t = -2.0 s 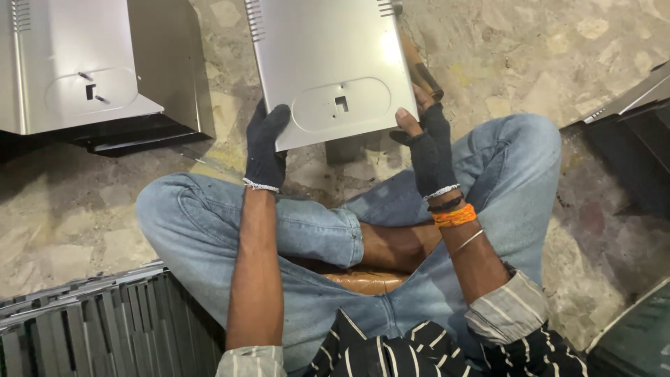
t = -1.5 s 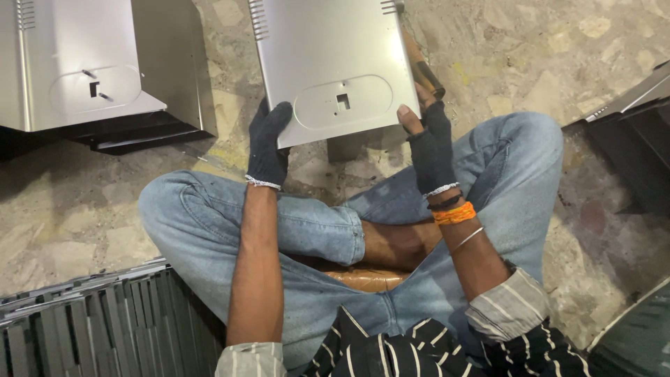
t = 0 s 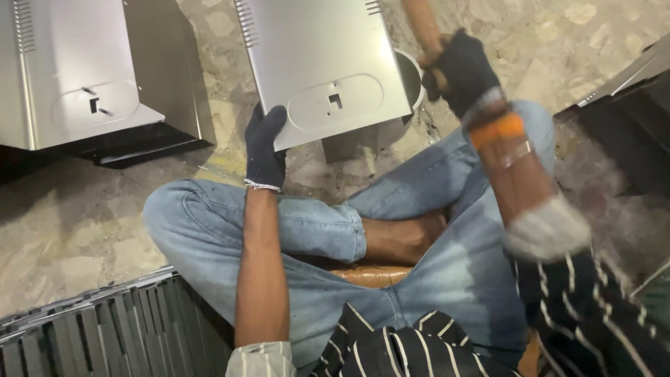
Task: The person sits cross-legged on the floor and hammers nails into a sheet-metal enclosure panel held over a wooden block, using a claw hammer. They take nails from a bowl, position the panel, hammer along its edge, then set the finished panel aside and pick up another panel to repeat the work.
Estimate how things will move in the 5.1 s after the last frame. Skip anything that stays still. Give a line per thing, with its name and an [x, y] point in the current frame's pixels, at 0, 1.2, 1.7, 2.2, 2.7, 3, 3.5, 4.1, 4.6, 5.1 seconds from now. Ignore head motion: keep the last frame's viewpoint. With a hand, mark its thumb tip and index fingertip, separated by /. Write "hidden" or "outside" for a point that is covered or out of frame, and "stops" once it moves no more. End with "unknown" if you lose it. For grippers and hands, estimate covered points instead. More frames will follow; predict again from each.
wooden-handled hammer: [425, 31] [395, 145] [394, 154] [400, 161] [395, 136] [394, 153] [512, 44] [516, 46] [414, 107] [407, 39]
left hand: [279, 112]/[278, 93] [284, 114]/[277, 91] [287, 116]/[280, 93] [291, 112]/[284, 90] [291, 113]/[284, 92] [291, 110]/[284, 89] [290, 109]/[283, 85] [293, 108]/[284, 85] [294, 107]/[285, 84] [289, 109]/[283, 90]
right hand: [424, 75]/[425, 66] [385, 163]/[390, 141] [376, 161]/[398, 148] [387, 150]/[400, 134] [373, 157]/[386, 149] [369, 158]/[387, 154] [451, 82]/[475, 64] [401, 96]/[429, 83] [389, 104]/[408, 108] [401, 37]/[408, 30]

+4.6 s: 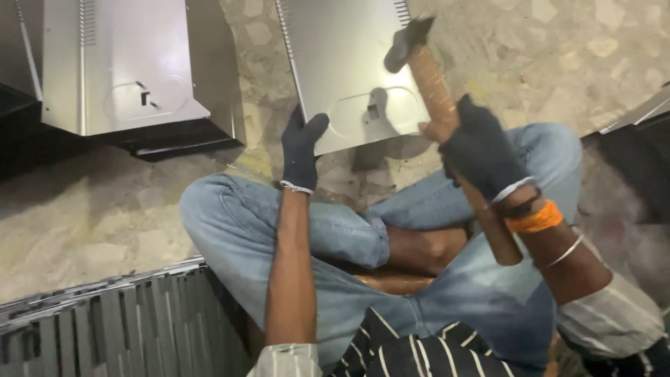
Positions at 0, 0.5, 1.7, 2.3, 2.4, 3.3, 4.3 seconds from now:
vented sheet-metal panel: [358, 55] [360, 48] [365, 49] [355, 47] [357, 48] [187, 1] [93, 32]
wooden-handled hammer: [448, 128] [434, 58] hidden hidden hidden [411, 62] [411, 62]
left hand: [322, 117]/[315, 94] [317, 119]/[312, 100] [317, 120]/[318, 109] [300, 133]/[298, 117] [291, 134]/[295, 119] [238, 102]/[220, 80] [165, 127]/[166, 122]
right hand: [421, 123]/[439, 128] [428, 56]/[434, 50] [413, 73]/[418, 54] [441, 68]/[439, 53] [438, 75]/[431, 61] [286, 48]/[286, 33] [263, 60]/[264, 37]

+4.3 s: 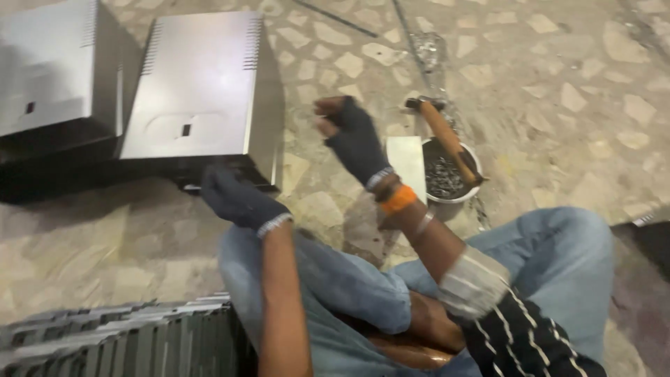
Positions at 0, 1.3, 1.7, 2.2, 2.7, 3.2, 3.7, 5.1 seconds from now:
left hand: [226, 170]/[226, 165] [372, 189]/[369, 170] [372, 185]/[367, 168] [372, 183]/[366, 165] [371, 183]/[365, 165] [370, 183]/[365, 165] [370, 182]/[366, 166] [435, 122]/[434, 105]
right hand: [320, 123]/[323, 104] [430, 172]/[429, 168] [450, 158]/[442, 153] [402, 197]/[401, 192] [410, 192]/[410, 175] [405, 172]/[401, 161] [408, 172]/[401, 161] [634, 182]/[646, 187]

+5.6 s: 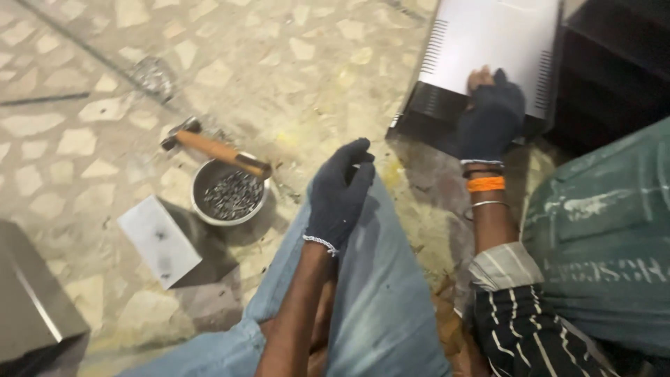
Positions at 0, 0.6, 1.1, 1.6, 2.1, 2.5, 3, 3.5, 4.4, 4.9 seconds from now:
vented sheet-metal panel: [492, 44] [506, 43] [441, 75] [253, 113] [48, 211] [28, 229] [103, 212] [110, 210] stops
left hand: [367, 163]/[363, 142] [440, 147]/[438, 129] [410, 129]/[409, 120] [71, 130]/[65, 120] [72, 267]/[28, 260] outside [87, 246]/[56, 224] [111, 258]/[63, 235] [114, 258]/[54, 239] [115, 251]/[56, 235]
right hand: [472, 100]/[472, 76] [515, 86]/[512, 84] [477, 126]/[496, 106] [387, 93]/[382, 79] [181, 253]/[170, 211] [209, 189]/[192, 186] [226, 213]/[217, 180] [231, 212]/[222, 195] [230, 204]/[229, 182] [223, 200]/[221, 178]

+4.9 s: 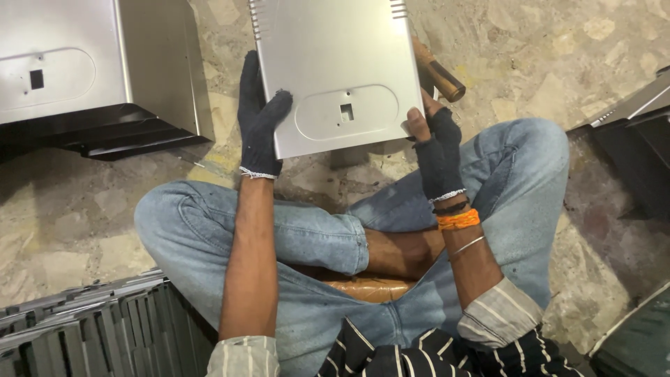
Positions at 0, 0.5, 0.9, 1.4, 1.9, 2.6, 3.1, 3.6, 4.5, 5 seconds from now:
vented sheet-metal panel: [335, 57] [336, 56] [338, 53] [335, 42] [337, 43] [340, 41] [335, 42] [339, 45] [342, 50] [335, 51]
wooden-handled hammer: [431, 66] [431, 66] [431, 66] [421, 55] [461, 22] [411, 145] [414, 147] [401, 162] [524, 63] [524, 72]
left hand: [288, 99]/[254, 55] [291, 100]/[255, 57] [292, 97]/[259, 56] [294, 96]/[263, 55] [294, 96]/[264, 59] [300, 99]/[265, 62] stops
right hand: [413, 111]/[414, 90] [415, 108]/[414, 89] [415, 107]/[413, 89] [415, 60]/[429, 44] [447, 65]/[443, 52] [394, 162]/[420, 140] [400, 148]/[426, 133] [382, 169]/[398, 155] [424, 104]/[446, 91] [477, 85]/[486, 72]

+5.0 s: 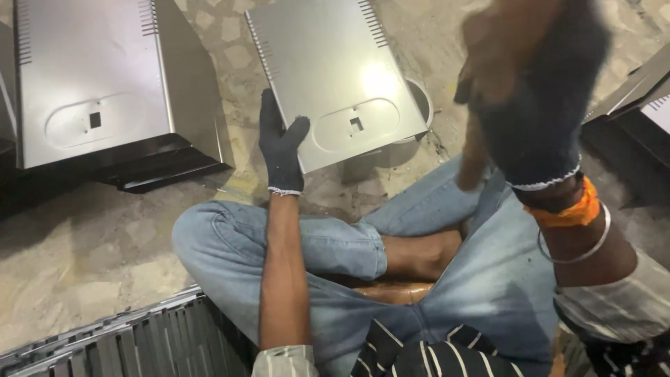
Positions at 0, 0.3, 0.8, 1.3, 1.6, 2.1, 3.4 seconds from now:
vented sheet-metal panel: [331, 75] [336, 71] [335, 78] [333, 78] [330, 77] [306, 61] [98, 95]
wooden-handled hammer: [497, 73] [429, 153] [427, 57] [405, 70] hidden hidden [344, 89]
left hand: [305, 122]/[271, 93] [308, 119]/[274, 91] [305, 122]/[273, 95] [303, 124]/[274, 98] [301, 125]/[272, 98] [292, 136]/[273, 111] [193, 173]/[177, 156]
right hand: [459, 89]/[467, 77] [392, 141]/[410, 147] [410, 54]/[414, 41] [396, 75]/[401, 65] [393, 103]/[400, 84] [374, 94]/[384, 38] [89, 197]/[83, 158]

